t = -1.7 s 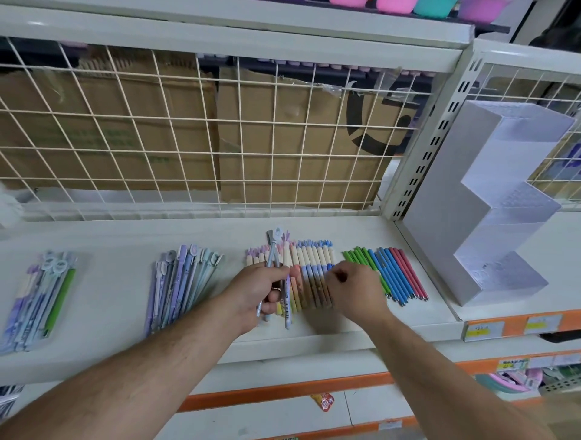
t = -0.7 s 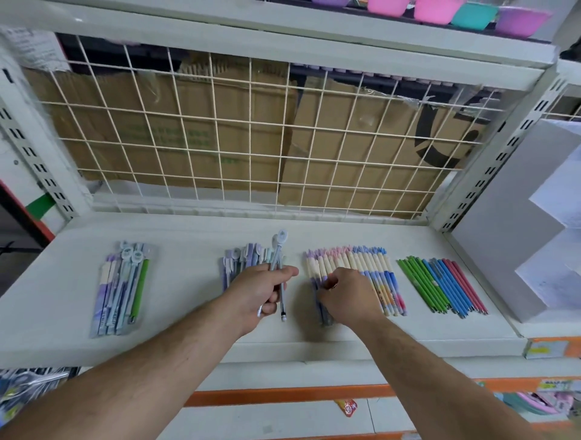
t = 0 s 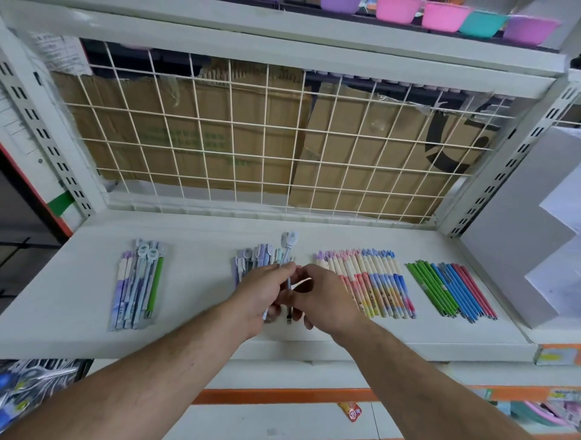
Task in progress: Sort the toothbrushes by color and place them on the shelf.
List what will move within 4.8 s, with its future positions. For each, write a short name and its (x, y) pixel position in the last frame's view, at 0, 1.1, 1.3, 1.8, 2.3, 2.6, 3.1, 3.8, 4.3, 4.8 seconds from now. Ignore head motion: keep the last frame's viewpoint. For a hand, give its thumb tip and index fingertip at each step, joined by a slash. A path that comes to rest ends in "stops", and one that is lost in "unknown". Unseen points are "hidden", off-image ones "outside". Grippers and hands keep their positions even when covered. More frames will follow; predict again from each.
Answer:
green pen: (154, 287) (154, 287) (154, 287) (154, 287) (178, 278) (192, 273) (217, 264) (312, 266) (345, 264) (383, 273)
pale blue toothbrush: (280, 268) (245, 285) hidden hidden hidden hidden hidden hidden hidden hidden
gray-blue toothbrush: (289, 279) (259, 281) hidden hidden hidden hidden hidden hidden hidden hidden
light gray toothbrush: hidden hidden hidden hidden hidden hidden (220, 270) (312, 275) (344, 278) (379, 282)
left hand: (293, 267)/(304, 274) (244, 276)/(242, 271) (223, 275)/(218, 266) (167, 277)/(143, 267) (174, 281)/(160, 268) (166, 287)/(170, 282) (220, 261)/(222, 269) (316, 265)/(324, 271) (357, 268)/(356, 279) (382, 272)/(388, 285)
right hand: (279, 291)/(289, 284) (270, 275)/(268, 281) (252, 274)/(257, 276) (208, 278)/(212, 269) (216, 279)/(221, 273) (226, 280)/(230, 285) (227, 279)/(234, 288) (322, 282)/(321, 291) (343, 297)/(344, 305) (398, 297)/(392, 311)

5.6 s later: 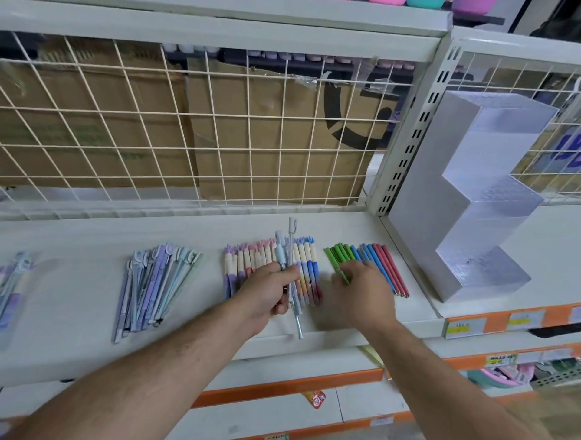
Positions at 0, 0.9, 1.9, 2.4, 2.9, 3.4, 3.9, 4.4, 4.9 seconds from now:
light gray toothbrush: (295, 279) (196, 288) (150, 284) (134, 296) hidden hidden hidden hidden hidden
pale blue toothbrush: (288, 272) (181, 281) (136, 291) (121, 297) hidden hidden hidden hidden hidden
light blue toothbrush: hidden hidden hidden hidden hidden hidden (48, 273) (110, 260) (192, 269)
purple and cream pen: hidden hidden hidden hidden hidden hidden hidden (116, 263) (202, 273)
left hand: (298, 269)/(296, 276) (190, 271)/(187, 283) (131, 278)/(134, 273) (110, 287)/(112, 291) (21, 288)/(10, 278) (16, 295)/(19, 279) (23, 304)/(41, 290) (127, 262)/(131, 265) (205, 271)/(210, 275)
right hand: (337, 271)/(338, 270) (191, 280)/(195, 293) (147, 279)/(152, 280) (140, 274)/(138, 277) (72, 281)/(85, 264) (55, 278)/(71, 262) (72, 276)/(86, 267) (106, 282)/(121, 284) (215, 286)/(219, 297)

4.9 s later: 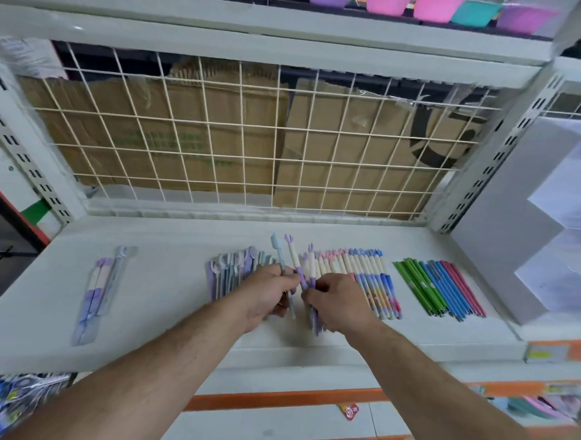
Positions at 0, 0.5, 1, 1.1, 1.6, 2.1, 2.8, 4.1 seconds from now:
light blue toothbrush: (284, 275) (293, 282) (283, 282) (283, 282) (284, 285) (285, 283) (244, 276) hidden
purple and cream pen: (302, 279) (318, 290) (309, 289) (307, 289) (304, 287) (304, 287) (304, 285) hidden
left hand: (296, 278)/(301, 282) (300, 290)/(305, 290) (291, 286)/(297, 287) (291, 284)/(296, 288) (292, 292)/(298, 298) (290, 287)/(297, 296) (251, 269)/(262, 296) (111, 282)/(90, 267)
right hand: (309, 293)/(317, 304) (322, 289)/(333, 309) (313, 292)/(314, 301) (315, 289)/(317, 298) (301, 286)/(302, 283) (308, 289)/(309, 291) (249, 287)/(252, 273) (143, 286)/(150, 268)

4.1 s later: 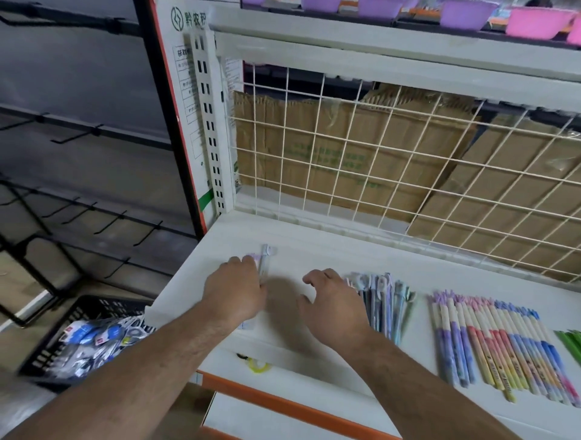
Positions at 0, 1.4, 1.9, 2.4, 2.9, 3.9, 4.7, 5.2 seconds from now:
pair of purple and cream pens: (251, 286) (298, 287) (407, 308) (468, 328) (475, 325) (453, 332) stops
gray-blue toothbrush: (262, 272) (297, 276) (399, 300) (445, 313) (431, 303) (429, 303) (379, 319) hidden
left hand: (269, 278)/(250, 260) (302, 274)/(299, 285) (415, 302)/(413, 313) (456, 323)/(455, 331) (438, 313)/(447, 323) (436, 311)/(435, 318) (368, 300)/(371, 300) (371, 310)/(370, 310)
right hand: (300, 290)/(303, 274) (338, 306)/(336, 300) (421, 329)/(424, 342) (479, 357)/(495, 369) (481, 348)/(491, 353) (425, 319)/(431, 320) (393, 321)/(401, 319) (402, 339)/(406, 331)

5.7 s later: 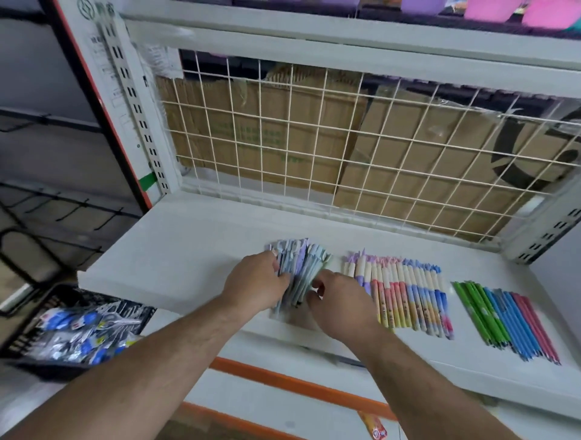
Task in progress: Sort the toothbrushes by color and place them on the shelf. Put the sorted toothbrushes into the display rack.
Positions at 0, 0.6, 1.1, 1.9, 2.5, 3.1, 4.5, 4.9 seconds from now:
lavender-white toothbrush: hidden hidden hidden hidden (280, 267) (391, 307) outside outside
mint-white toothbrush: hidden hidden hidden hidden (299, 271) (421, 328) outside outside
left hand: (286, 270)/(276, 272) (296, 278)/(287, 280) (290, 275)/(281, 277) (267, 269)/(263, 267) (286, 261)/(276, 264) (402, 294)/(388, 308) outside outside
right hand: (309, 293)/(314, 291) (316, 286)/(313, 287) (311, 286)/(297, 279) (271, 286)/(286, 289) (302, 273)/(302, 282) (423, 329)/(421, 330) outside outside

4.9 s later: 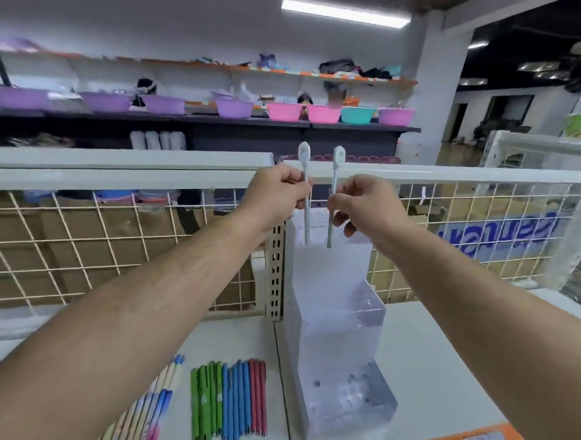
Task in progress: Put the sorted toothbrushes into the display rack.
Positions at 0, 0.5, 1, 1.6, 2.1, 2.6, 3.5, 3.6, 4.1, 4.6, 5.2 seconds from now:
lavender-white toothbrush: (306, 192) (303, 171) (301, 188) (301, 197) (297, 196) (297, 196) (297, 196) (297, 196) (297, 196) (297, 196) hidden
mint-white toothbrush: (333, 196) (336, 171) (329, 174) (328, 174) (315, 173) (308, 189) (306, 198) (306, 198) (306, 198) (306, 198) hidden
left hand: (308, 184)/(314, 184) (299, 162)/(307, 161) (298, 186)/(304, 186) (296, 197)/(298, 200) (261, 223)/(270, 223) (262, 232)/(269, 233) (283, 238)/(286, 234) (285, 244)/(286, 240) (263, 301)/(267, 302) (175, 407)/(177, 392) outside
right hand: (331, 202)/(333, 201) (332, 175)/(333, 173) (325, 179)/(326, 178) (325, 179)/(326, 177) (314, 179)/(315, 178) (311, 196)/(312, 198) (313, 213)/(317, 204) (310, 228)/(314, 220) (286, 309)/(293, 289) (197, 413)/(208, 377) outside/(5, 430)

